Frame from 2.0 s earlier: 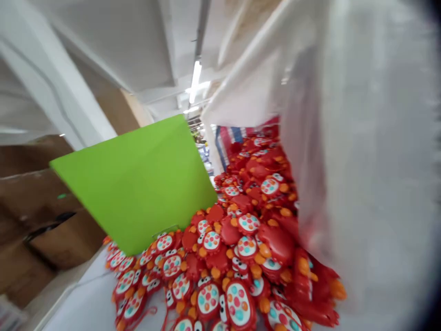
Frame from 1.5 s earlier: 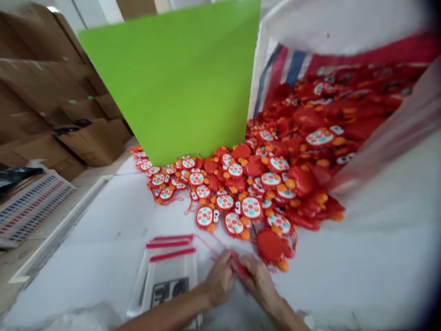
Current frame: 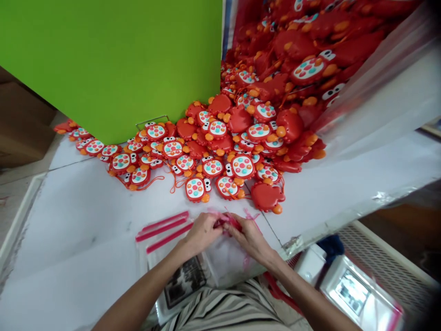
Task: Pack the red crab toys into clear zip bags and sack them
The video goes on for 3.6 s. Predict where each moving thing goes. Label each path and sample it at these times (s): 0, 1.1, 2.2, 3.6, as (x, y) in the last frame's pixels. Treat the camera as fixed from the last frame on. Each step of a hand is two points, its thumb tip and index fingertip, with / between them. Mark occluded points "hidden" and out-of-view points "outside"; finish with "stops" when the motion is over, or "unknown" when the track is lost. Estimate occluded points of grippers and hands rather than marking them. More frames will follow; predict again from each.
bunch of pink plastic strips: (227, 223) (253, 228) (243, 236) (238, 234)
left hand: (222, 225)/(229, 225) (242, 224)/(248, 226) (247, 237)/(240, 252) (228, 225)/(234, 225)
right hand: (224, 225)/(220, 219) (257, 224)/(254, 225) (242, 218)/(251, 230) (234, 232)/(245, 247)

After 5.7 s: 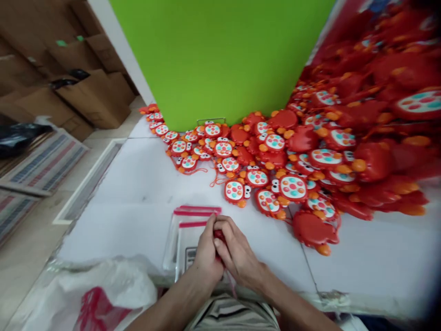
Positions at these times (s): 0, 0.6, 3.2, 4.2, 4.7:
bunch of pink plastic strips: (219, 239) (29, 330) (91, 317) hidden hidden
right hand: (216, 238)/(209, 230) (149, 292)/(149, 279) (158, 310)/(159, 298) (218, 214)/(212, 200) (195, 153)/(190, 150)

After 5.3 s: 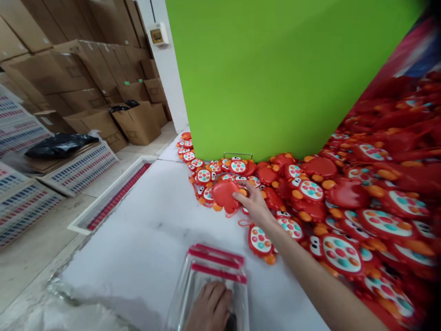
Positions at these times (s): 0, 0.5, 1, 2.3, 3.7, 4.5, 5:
red crab toy: (226, 195) (240, 245) (235, 316) (218, 296) outside outside outside
clear bag with pink seal: (219, 299) (219, 299) (215, 325) outside outside outside outside
thin pink plastic strip: hidden hidden hidden hidden (298, 319) (239, 276) (237, 282)
left hand: (226, 304)/(232, 293) (223, 308)/(226, 284) (214, 302)/(221, 281) (206, 278)/(208, 284) (205, 287)/(206, 291) (202, 289)/(201, 288) (196, 303)/(187, 305)
right hand: (231, 193)/(232, 184) (247, 250)/(250, 235) (248, 323)/(244, 302) (243, 296)/(235, 275) outside (249, 307)/(250, 312) (269, 319)/(248, 300)

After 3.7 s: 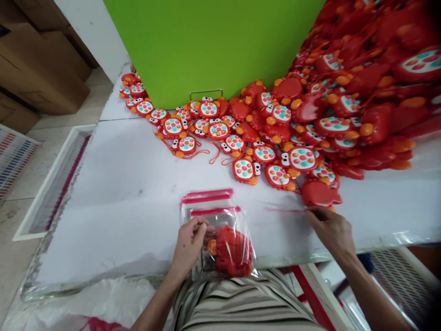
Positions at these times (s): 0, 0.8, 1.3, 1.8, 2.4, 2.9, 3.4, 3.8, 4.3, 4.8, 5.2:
red crab toy: (232, 251) (232, 251) (230, 251) outside hidden hidden hidden hidden hidden hidden hidden
red crab toy: (243, 169) (243, 169) (243, 169) (243, 169) (241, 180) (236, 221) (222, 209) (223, 219) (225, 229) (225, 233) (221, 252)
clear bag with pink seal: (229, 248) (227, 247) (227, 248) outside hidden hidden hidden hidden hidden hidden hidden
clear bag with pink seal: hidden hidden hidden (222, 245) (222, 245) (222, 252) (221, 251) (211, 251) (218, 256) (221, 253) (215, 253)
thin pink plastic strip: (286, 210) (249, 197) (248, 203) stops
left hand: (208, 223)/(209, 225) (205, 225)/(205, 225) (204, 236)/(197, 241) (184, 222)/(186, 216) (223, 230)/(226, 227) (215, 228)/(217, 218) (218, 234)/(224, 234) (195, 227)/(198, 223) (204, 224)/(205, 231) (208, 226)/(208, 233) (207, 222)/(209, 228)
right hand: (309, 210)/(307, 212) (246, 219)/(246, 222) (260, 220)/(243, 216) (257, 186)/(250, 170) (239, 185)/(239, 169) (244, 220)/(238, 208) (231, 215)/(228, 200) (235, 223)/(230, 206) (236, 219)/(233, 222) (231, 223)/(218, 214) (230, 237)/(218, 230)

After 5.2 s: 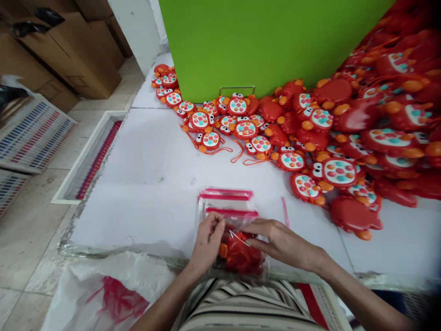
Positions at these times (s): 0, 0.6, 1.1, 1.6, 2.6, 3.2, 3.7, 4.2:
red crab toy: (242, 252) (242, 254) (242, 253) (244, 254) (245, 251) (245, 249) (42, 129) hidden
clear bag with pink seal: (240, 252) (241, 255) (240, 250) (243, 253) (244, 247) (245, 249) (42, 129) hidden
left hand: (225, 219)/(225, 226) (227, 223)/(237, 221) (223, 223)/(227, 223) (226, 222)/(235, 220) (227, 223)/(225, 226) (217, 226)/(213, 231) (152, 189)/(149, 179) (239, 230)/(241, 220)
right hand: (248, 238)/(235, 229) (230, 218)/(227, 220) (288, 210)/(284, 209) (234, 215)/(231, 219) (268, 227)/(265, 223) (272, 228)/(269, 236) (223, 162)/(216, 149) (215, 149)/(211, 136)

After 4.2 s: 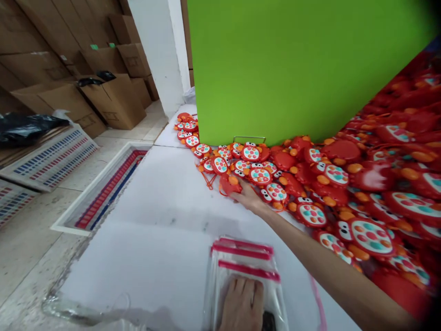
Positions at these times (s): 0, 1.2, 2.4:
red crab toy: (230, 186) (290, 315) outside
clear bag with pink seal: (252, 296) (255, 330) outside
left hand: (259, 301)/(261, 287) (256, 303)/(261, 302) (236, 281)/(236, 285)
right hand: (231, 195)/(227, 181) (302, 316)/(286, 299) (273, 310)/(263, 308)

